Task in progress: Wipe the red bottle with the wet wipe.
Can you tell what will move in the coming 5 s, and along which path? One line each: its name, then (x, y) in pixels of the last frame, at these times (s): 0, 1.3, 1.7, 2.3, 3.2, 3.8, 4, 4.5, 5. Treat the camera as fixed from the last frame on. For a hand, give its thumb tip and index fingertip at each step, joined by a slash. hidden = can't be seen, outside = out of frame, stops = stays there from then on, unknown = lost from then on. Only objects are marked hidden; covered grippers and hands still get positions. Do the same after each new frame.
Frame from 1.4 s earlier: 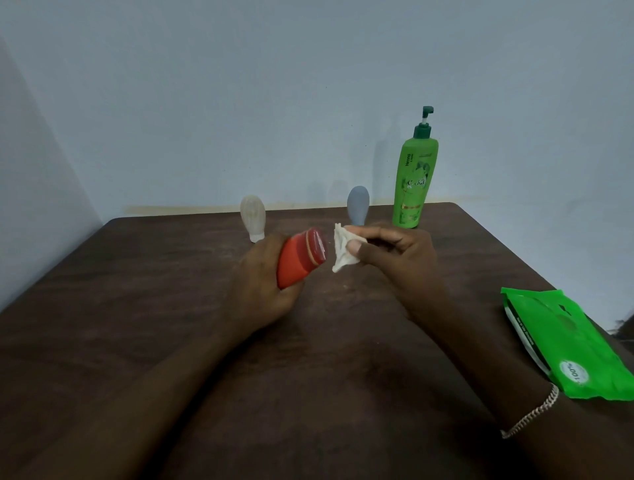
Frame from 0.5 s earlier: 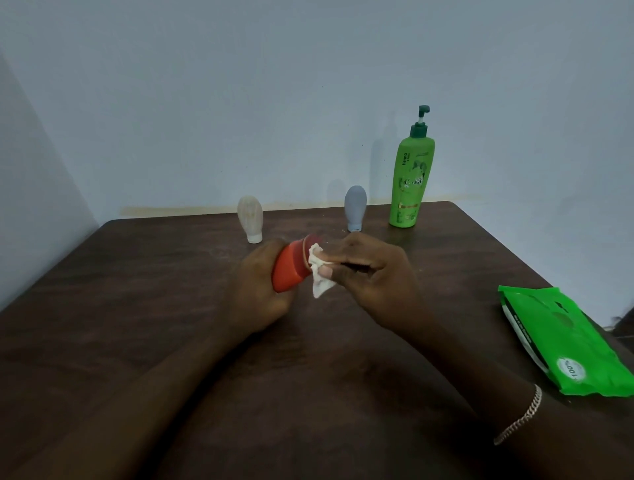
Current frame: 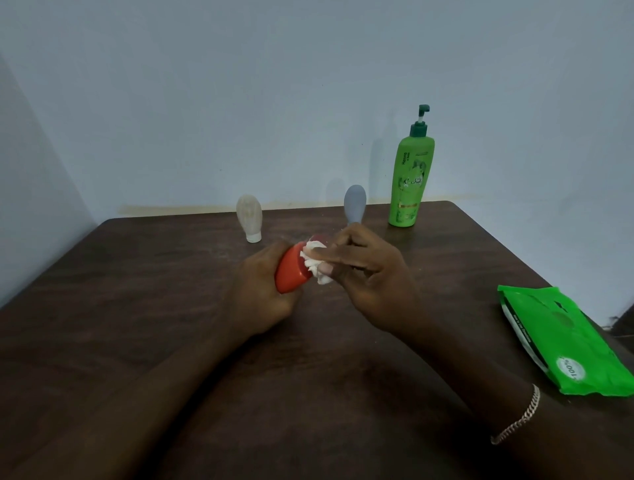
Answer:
red shampoo bottle: (292, 268) (281, 256) (263, 255) (274, 263) (269, 263) (271, 265) (274, 263) (274, 268) (280, 267)
crumpled white wet wipe: (316, 261) (341, 266) (335, 260) (303, 268) (305, 269) (302, 266) (315, 263) (305, 271) (311, 264)
left hand: (308, 285)/(302, 246) (301, 268)/(288, 233) (277, 242)/(269, 231) (268, 239)/(277, 248) (266, 241)/(276, 253) (270, 243)/(280, 255) (276, 241)/(275, 250) (278, 246)/(282, 257) (281, 244)/(286, 257)
right hand: (323, 262)/(313, 240) (346, 249)/(337, 239) (344, 249)/(334, 234) (312, 276)/(307, 264) (316, 264)/(313, 251) (306, 279)/(298, 244) (309, 271)/(322, 266) (306, 274)/(303, 246) (308, 264)/(308, 246)

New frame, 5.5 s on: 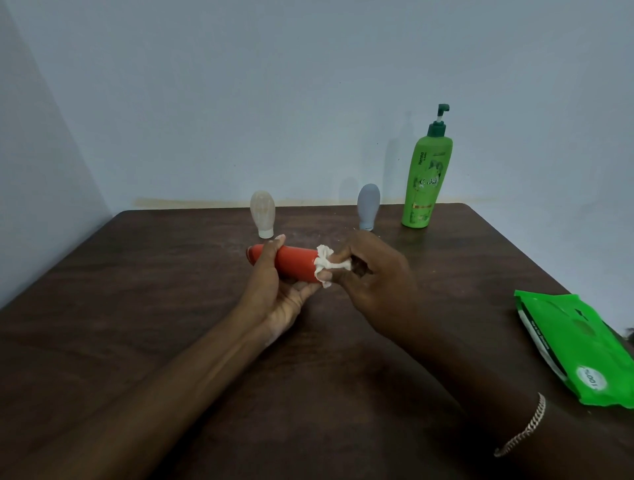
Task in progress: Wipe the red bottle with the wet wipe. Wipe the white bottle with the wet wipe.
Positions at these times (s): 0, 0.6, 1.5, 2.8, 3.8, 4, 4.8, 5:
red shampoo bottle: (290, 262) (289, 262) (274, 235) (327, 195) (325, 191) stops
crumpled white wet wipe: (326, 264) (329, 259) (326, 276) (407, 245) (404, 249) stops
left hand: (294, 240)/(296, 252) (292, 238)/(295, 249) (282, 225)/(266, 213) (321, 194)/(330, 160) (312, 191)/(308, 155) (278, 186)/(263, 157) (282, 230)/(246, 218) (276, 233)/(246, 220)
right hand: (321, 272)/(336, 260) (331, 262)/(328, 240) (332, 270)/(316, 276) (413, 245)/(407, 236) (405, 250)/(406, 244) stops

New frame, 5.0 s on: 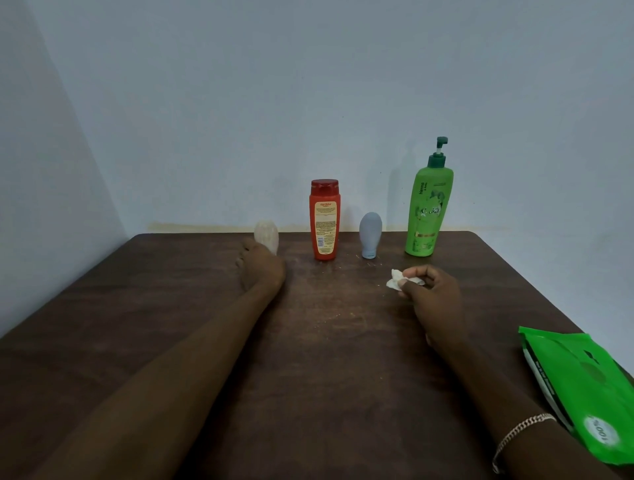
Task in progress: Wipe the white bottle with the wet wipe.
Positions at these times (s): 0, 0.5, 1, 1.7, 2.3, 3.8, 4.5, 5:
small white bottle: (266, 240) (297, 277) (326, 311) (319, 313) (319, 311) (325, 312) (321, 315) (318, 315)
crumpled white wet wipe: (398, 280) (373, 288) (354, 304) (328, 323) (326, 322) (348, 308) (332, 310) (325, 307)
left hand: (278, 259)/(250, 246) (298, 301)/(282, 280) (319, 329)/(313, 305) (320, 329)/(317, 317) (318, 332)/(309, 315) stops
right hand: (401, 282)/(403, 274) (374, 291)/(374, 275) (354, 304)/(353, 287) (330, 322)/(318, 303) (324, 317)/(317, 298) (352, 304)/(343, 296) (322, 312)/(320, 297) (326, 309)/(318, 301)

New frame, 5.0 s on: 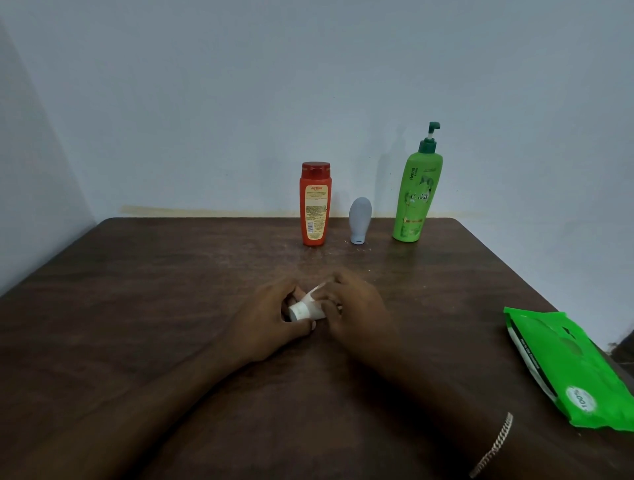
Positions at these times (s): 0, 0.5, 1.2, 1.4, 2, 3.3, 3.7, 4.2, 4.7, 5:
small white bottle: (313, 304) (316, 302) (315, 304) (324, 300) (309, 307) (325, 296) (324, 300) (321, 300) (313, 300) (314, 300)
crumpled white wet wipe: (320, 295) (332, 298) (316, 293) (353, 292) hidden (360, 293) (355, 292) (355, 289) (323, 312) (321, 311)
left hand: (315, 325)/(305, 304) (319, 322)/(305, 305) (317, 320)/(308, 298) (317, 320)/(310, 299) (317, 323)/(307, 301) (318, 313)/(312, 283) (315, 310)/(311, 290) (315, 314)/(307, 293) (318, 314)/(309, 300) (318, 314)/(312, 302)
right hand: (322, 297)/(313, 289) (325, 295)/(327, 278) (322, 300)/(313, 281) (355, 288)/(356, 281) (311, 317)/(303, 283) (362, 285)/(353, 279) (357, 289)/(351, 280) (353, 294)/(354, 276) (327, 307)/(315, 290) (323, 311)/(311, 290)

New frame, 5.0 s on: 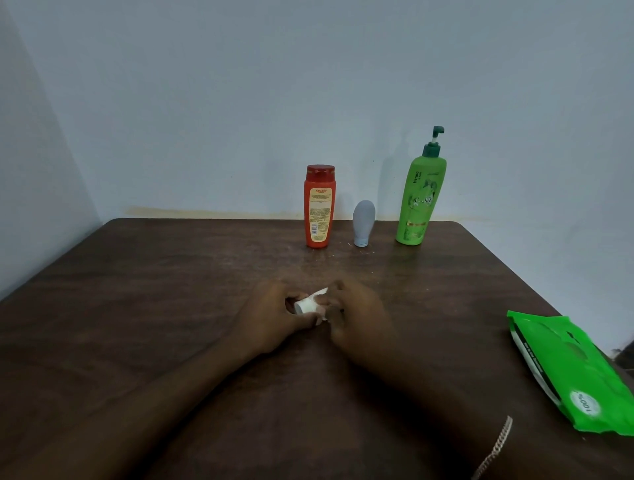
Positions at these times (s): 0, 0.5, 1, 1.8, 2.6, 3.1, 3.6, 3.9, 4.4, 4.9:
small white bottle: (316, 301) (322, 302) (326, 302) (328, 303) (333, 301) (333, 287) (329, 262) (332, 277) (333, 263) (331, 266)
crumpled white wet wipe: (323, 312) (347, 298) (354, 296) (347, 290) (352, 288) (355, 278) (365, 261) (360, 264) (357, 267) (356, 275)
left hand: (320, 315)/(314, 302) (320, 320)/(308, 300) (321, 321)/(310, 300) (320, 322)/(315, 302) (318, 324)/(319, 301) (315, 312)/(315, 284) (319, 291)/(303, 269) (314, 304)/(309, 276) (323, 295)/(308, 272) (324, 293)/(310, 267)
right hand: (326, 312)/(313, 290) (349, 297)/(343, 282) (359, 293)/(354, 280) (350, 291)/(347, 278) (351, 289)/(351, 280) (358, 281)/(350, 263) (369, 268)/(361, 254) (365, 261)/(353, 251) (362, 267)/(352, 264) (361, 274)/(353, 268)

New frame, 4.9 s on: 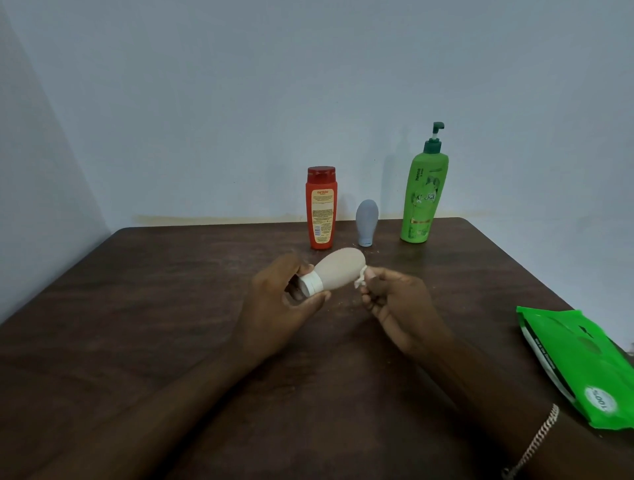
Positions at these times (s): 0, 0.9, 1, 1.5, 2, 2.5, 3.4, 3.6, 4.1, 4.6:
small white bottle: (335, 270) (297, 279) (302, 285) (316, 304) (332, 323) (321, 289) (307, 299) stops
crumpled white wet wipe: (361, 278) (346, 274) (334, 277) (328, 295) (349, 303) (347, 288) (341, 299) (342, 301) (348, 277) (334, 290)
left hand: (330, 297)/(314, 271) (311, 271)/(310, 284) (319, 282)/(315, 300) (335, 309)/(328, 291) (338, 332)/(331, 308) (329, 302)/(322, 278) (317, 311)/(325, 290) (317, 316)/(324, 301) (316, 310)/(320, 292) (314, 311)/(322, 291)
right hand: (366, 276)/(357, 271) (348, 281)/(342, 260) (342, 286)/(334, 261) (339, 305)/(335, 289) (346, 293)/(346, 299) (350, 293)/(330, 282) (343, 298)/(340, 291) (343, 300)/(342, 294) (352, 283)/(342, 270) (340, 289)/(336, 278)

